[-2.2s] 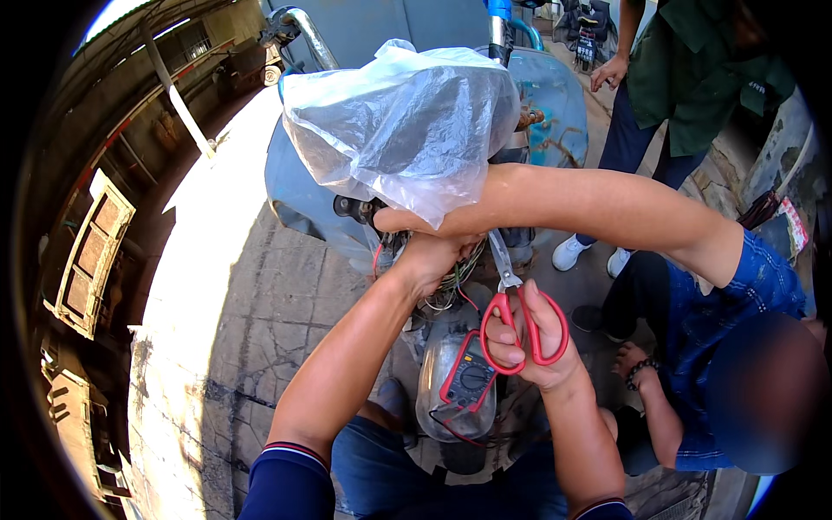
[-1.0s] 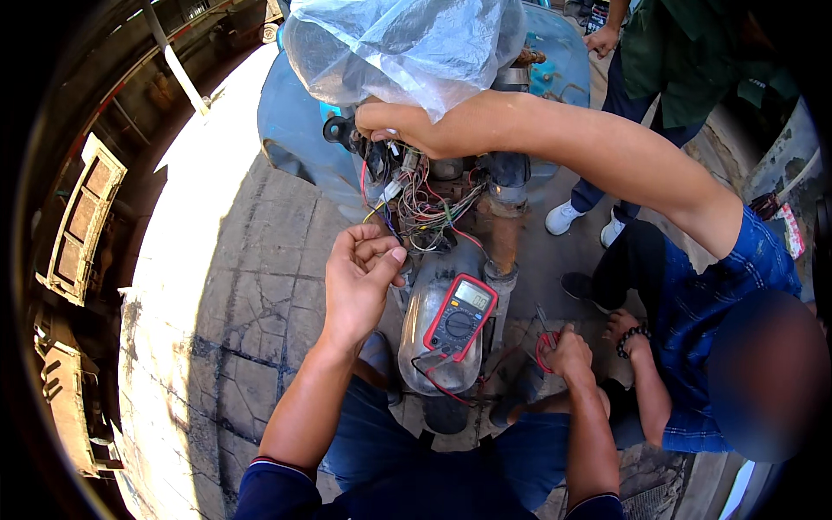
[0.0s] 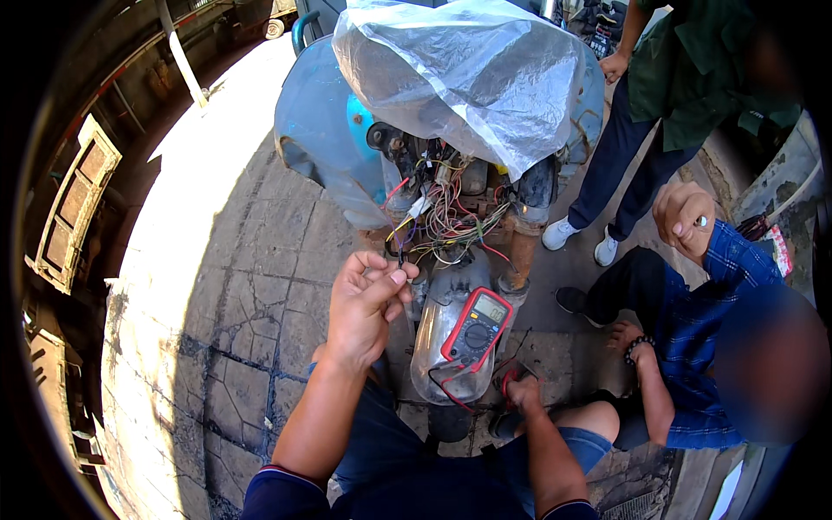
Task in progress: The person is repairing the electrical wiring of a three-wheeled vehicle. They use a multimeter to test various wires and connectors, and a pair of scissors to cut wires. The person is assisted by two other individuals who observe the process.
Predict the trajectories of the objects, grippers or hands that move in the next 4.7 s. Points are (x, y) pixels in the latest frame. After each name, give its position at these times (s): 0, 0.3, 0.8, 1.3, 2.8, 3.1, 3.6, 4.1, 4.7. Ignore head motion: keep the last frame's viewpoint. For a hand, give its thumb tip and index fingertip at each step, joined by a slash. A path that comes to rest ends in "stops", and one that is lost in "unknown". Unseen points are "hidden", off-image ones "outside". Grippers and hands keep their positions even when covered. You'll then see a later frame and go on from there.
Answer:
red-handled scissors: (507, 377) (493, 389) hidden hidden hidden hidden hidden hidden hidden
multicolored wiring harness with white connectors: (442, 214) (439, 220) (444, 212) (444, 212) (444, 212) (449, 205) (451, 190) (449, 187) (456, 196)
left hand: (401, 274)/(384, 263) (398, 279)/(388, 265) (434, 291)/(439, 272) (410, 271)/(398, 248) (462, 276)/(453, 243) (474, 245)/(479, 233) (473, 223)/(476, 215) (480, 213)/(480, 207) (488, 219)/(493, 209)
right hand: (506, 375)/(515, 390) (490, 389)/(505, 394) (532, 323)/(535, 315) (461, 319)/(462, 310) (505, 297)/(503, 285) (513, 238)/(521, 226) (511, 223)/(519, 215) (522, 224)/(532, 223) (523, 217)/(527, 217)

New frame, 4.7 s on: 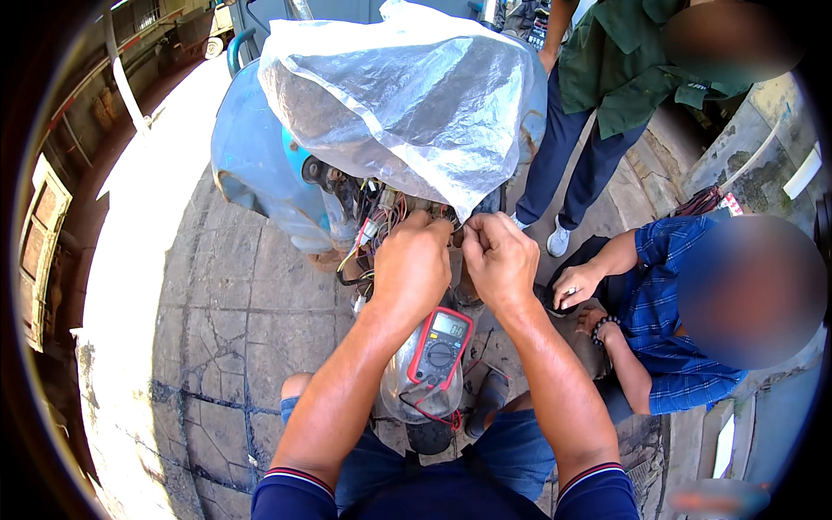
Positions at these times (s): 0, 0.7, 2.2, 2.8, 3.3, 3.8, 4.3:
multicolored wiring harness with white connectors: (403, 218) (394, 216) (394, 213) (391, 213) (385, 213) (389, 211) (393, 211)
left hand: (438, 238)/(441, 227) (438, 237)/(443, 226) (448, 222)/(454, 221) (446, 225)/(454, 223) (449, 224)/(455, 221) stops

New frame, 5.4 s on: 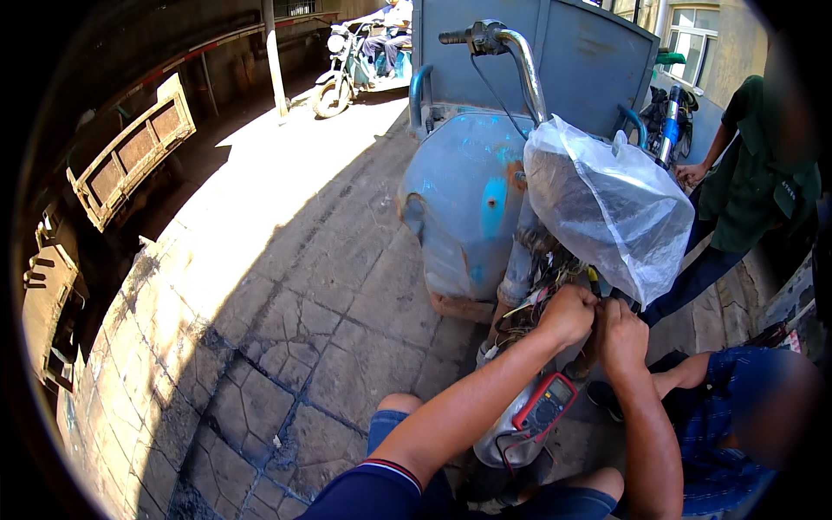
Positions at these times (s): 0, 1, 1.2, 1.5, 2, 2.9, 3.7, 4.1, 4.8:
left hand: (592, 308)/(595, 308) (588, 312)/(590, 311) (589, 309)/(593, 307) (587, 308)/(591, 308) (581, 309)/(586, 307) (581, 361)/(594, 335) (511, 296)/(492, 304) (609, 128)/(583, 124) (627, 139)/(615, 129)
right hand: (601, 313)/(604, 307) (597, 310)/(593, 319) (606, 315)/(609, 308) (602, 324)/(603, 309) (593, 305)/(582, 317) (643, 395)/(649, 383) (630, 439)/(631, 435) (627, 442)/(628, 438) (627, 434)/(628, 431)

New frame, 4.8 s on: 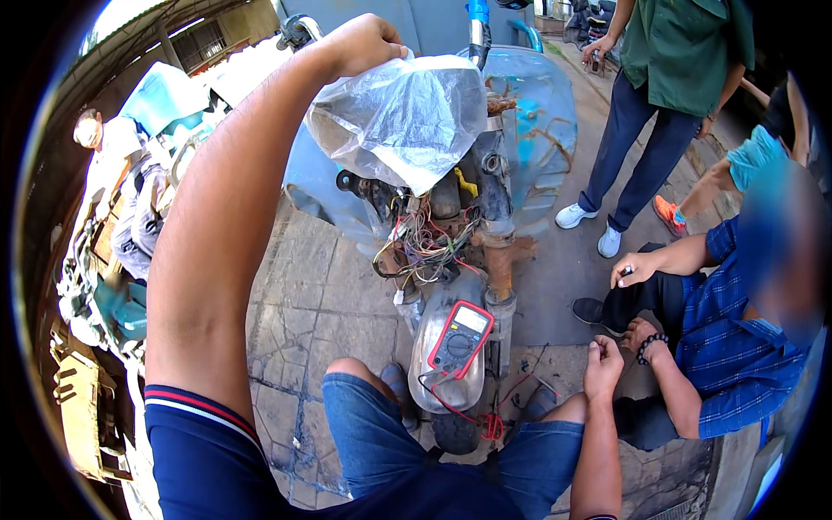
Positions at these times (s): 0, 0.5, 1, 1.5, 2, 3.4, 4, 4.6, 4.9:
left hand: (407, 55)/(401, 50) (407, 54)/(391, 48) (410, 57)/(401, 55) (386, 46)/(380, 33) (347, 311)/(342, 300) (294, 349)/(288, 335) (268, 86)/(263, 83) (289, 49)/(283, 33) (290, 44)/(289, 34)
right hand: (595, 344)/(596, 339) (595, 343)/(596, 338) (597, 344)/(598, 339) (599, 347)/(600, 343) (593, 349)/(594, 345) (575, 397)/(575, 391) (607, 350)/(605, 354) (611, 346)/(611, 348) (610, 348)/(611, 350)

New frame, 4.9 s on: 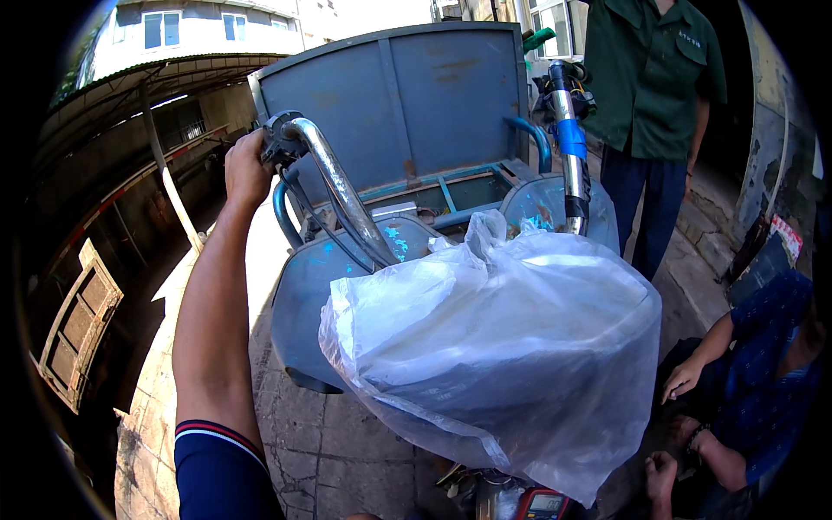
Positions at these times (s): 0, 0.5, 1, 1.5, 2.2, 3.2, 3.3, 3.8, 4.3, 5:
multicolored wiring harness with white connectors: (471, 481) (471, 481) (471, 481) (471, 481) (513, 406) (539, 412) (541, 411) (545, 411) (539, 417) (534, 424)
left hand: (269, 154)/(268, 138) (264, 153)/(271, 137) (225, 321)/(210, 295) (391, 485)/(380, 471) (447, 486)/(430, 466) (466, 488)/(461, 457) (471, 493)/(468, 459) (473, 506)/(477, 475) (469, 505)/(476, 476) (451, 503)/(458, 471)
right hand: (649, 461)/(649, 462) (645, 458)/(645, 460) (642, 461)/(642, 461) (644, 480)/(644, 481) (518, 510)/(519, 490) (532, 498)/(526, 494) (538, 497)/(531, 493) (542, 494)/(539, 492) outside outside/(556, 510)

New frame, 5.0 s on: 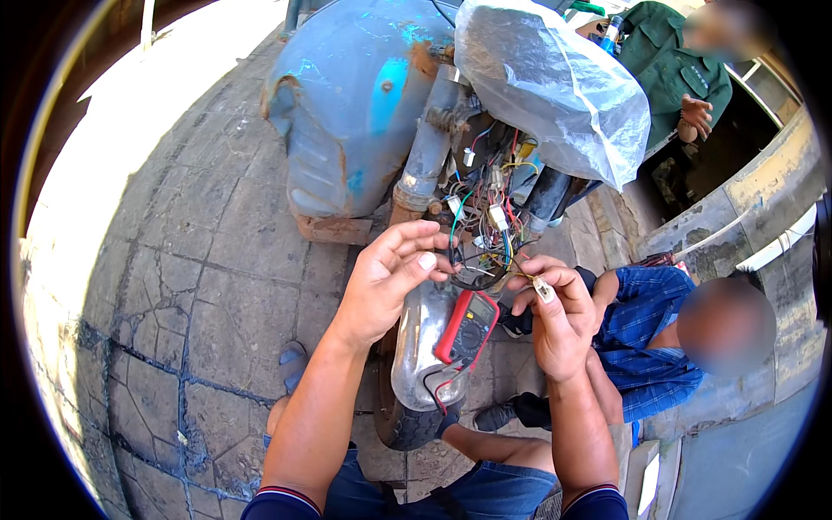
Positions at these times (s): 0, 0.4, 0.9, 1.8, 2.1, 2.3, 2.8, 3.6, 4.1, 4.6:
multicolored wiring harness with white connectors: (489, 229) (490, 235) (482, 235) (501, 239) (500, 241) (497, 239) (487, 235) (484, 238) (481, 227) (499, 219)
left hand: (431, 255)/(437, 226) (432, 257)/(436, 228) (442, 265)/(442, 237) (424, 280)/(432, 262) (434, 305)/(438, 286) (440, 300)/(441, 296) (404, 271)/(432, 281) (371, 237)/(380, 219) (414, 223)/(414, 195) (467, 200)/(462, 169)
right hand: (545, 289)/(539, 280) (511, 321)/(523, 329) (513, 330)/(515, 316) (587, 324)/(581, 297) (584, 323)/(579, 297) (581, 323)/(576, 298) (555, 324)/(550, 302) (523, 337)/(518, 320) (518, 292)/(522, 265) (523, 269)/(518, 268)

